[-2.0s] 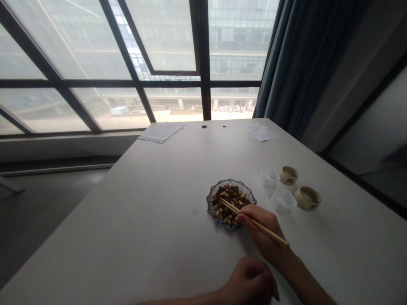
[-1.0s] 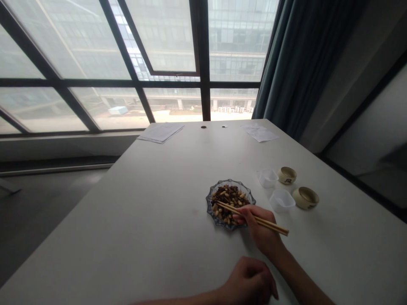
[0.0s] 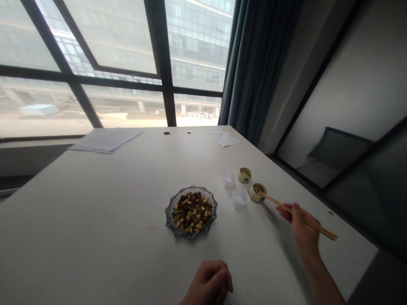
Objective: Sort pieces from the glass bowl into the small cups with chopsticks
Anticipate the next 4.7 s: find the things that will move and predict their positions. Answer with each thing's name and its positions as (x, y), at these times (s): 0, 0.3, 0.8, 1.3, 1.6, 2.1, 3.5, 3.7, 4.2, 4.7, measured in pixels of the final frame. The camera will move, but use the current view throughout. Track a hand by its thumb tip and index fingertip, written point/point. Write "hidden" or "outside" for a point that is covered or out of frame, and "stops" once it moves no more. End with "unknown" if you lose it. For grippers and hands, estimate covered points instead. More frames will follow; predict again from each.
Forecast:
pair of wooden chopsticks: (297, 215) (297, 209) (297, 213) (222, 218) (196, 213) (203, 207) stops
left hand: (227, 268)/(226, 292) (227, 268)/(227, 293) (229, 270)/(228, 292) (231, 272)/(230, 296) (230, 273)/(231, 298) (229, 274)/(235, 298) (228, 273)/(233, 298) stops
right hand: (293, 201)/(286, 205) (291, 197)/(284, 200) (289, 198)/(284, 201) (211, 210)/(208, 219) (184, 209)/(186, 224) (187, 204)/(188, 216) (186, 204)/(188, 220) (184, 209)/(185, 222) (184, 208)/(189, 223) (185, 206)/(186, 218)

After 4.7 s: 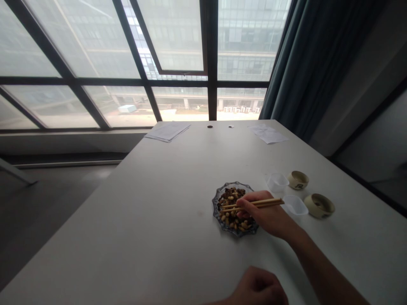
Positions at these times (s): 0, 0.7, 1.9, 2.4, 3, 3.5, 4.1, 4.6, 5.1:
pair of wooden chopsticks: (253, 205) (252, 203) outside (336, 232) (256, 218) (255, 215) (387, 235) (406, 258) (399, 256)
left hand: (285, 289)/outside (285, 289)/outside (278, 280)/outside (285, 286)/outside (289, 293)/outside (289, 293)/outside (286, 287)/outside (283, 284)/outside (285, 287)/outside
right hand: (236, 200)/(236, 211) (238, 197)/(237, 206) (402, 220)/(388, 226) (318, 214)/(302, 216) (241, 213)/(242, 225) (242, 209)/(239, 220) (380, 214)/(357, 214) (394, 232)/(373, 232) (397, 234)/(374, 233)

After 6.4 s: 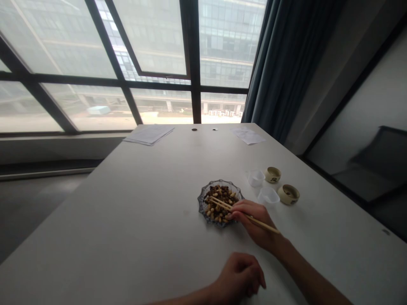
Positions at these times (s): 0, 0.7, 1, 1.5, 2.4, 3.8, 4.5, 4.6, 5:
pair of wooden chopsticks: (245, 216) (234, 212) (248, 214) (359, 227) (291, 213) (240, 194) (239, 195) (240, 195) (270, 192)
small dark food piece: hidden hidden (209, 194) (296, 181) hidden hidden hidden hidden hidden
right hand: (234, 213)/(230, 217) (223, 210)/(221, 217) (240, 207)/(233, 211) (356, 210)/(339, 210) (285, 200)/(276, 201) (228, 188)/(228, 199) (228, 188)/(229, 201) (228, 187)/(229, 201) (254, 181)/(250, 186)

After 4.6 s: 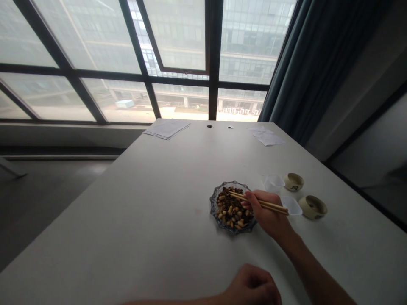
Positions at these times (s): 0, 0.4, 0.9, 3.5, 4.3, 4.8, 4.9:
pair of wooden chopsticks: (258, 202) (296, 205) outside (264, 193) (259, 192) (260, 193) (273, 193)
small dark food piece: hidden (245, 182) (329, 198) hidden hidden hidden hidden
left hand: (279, 286)/outside (279, 285)/outside (276, 280)/(270, 304) (273, 285)/(267, 296) unknown
right hand: (245, 191)/(244, 206) (277, 188)/(271, 193) (397, 227)/(378, 228) (248, 185)/(248, 199) (244, 184)/(243, 197) (245, 183)/(245, 200) (255, 181)/(252, 194)

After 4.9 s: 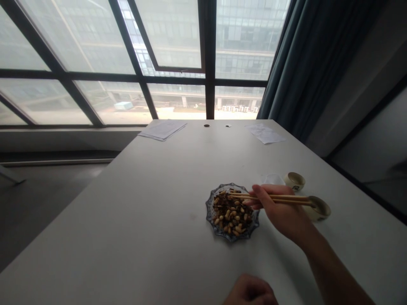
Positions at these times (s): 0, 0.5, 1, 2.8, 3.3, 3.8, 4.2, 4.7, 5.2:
pair of wooden chopsticks: (271, 198) (406, 237) outside (272, 205) (261, 208) (266, 209) (352, 213) outside outside
small dark food piece: (229, 194) (313, 190) hidden hidden hidden hidden hidden hidden hidden
right hand: (251, 185)/(249, 199) (405, 215)/(380, 218) (400, 235)/(379, 236) (252, 197)/(255, 215) (241, 202)/(249, 219) (244, 200)/(253, 221) (316, 194)/(312, 200) (371, 210)/(370, 216) (397, 220)/(397, 228)

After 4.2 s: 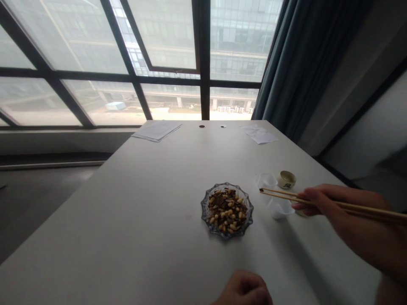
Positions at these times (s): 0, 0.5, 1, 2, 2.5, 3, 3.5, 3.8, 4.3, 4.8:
pair of wooden chopsticks: (334, 206) (386, 224) outside (257, 227) (274, 230) (390, 240) (393, 241) (284, 223) (255, 213) (251, 215)
left hand: (267, 291)/outside (263, 284)/outside (266, 286)/outside (274, 300)/outside (274, 300)/outside (271, 294)/outside (271, 291)/outside (270, 294)/outside stops
right hand: (303, 189)/(300, 196) (353, 203)/(353, 209) (375, 211)/(375, 219) (241, 218)/(240, 229) (254, 217)/(250, 226) (356, 214)/(348, 215) (355, 212)/(348, 214) (264, 209)/(261, 222) (237, 204)/(239, 221) (234, 205)/(236, 222)

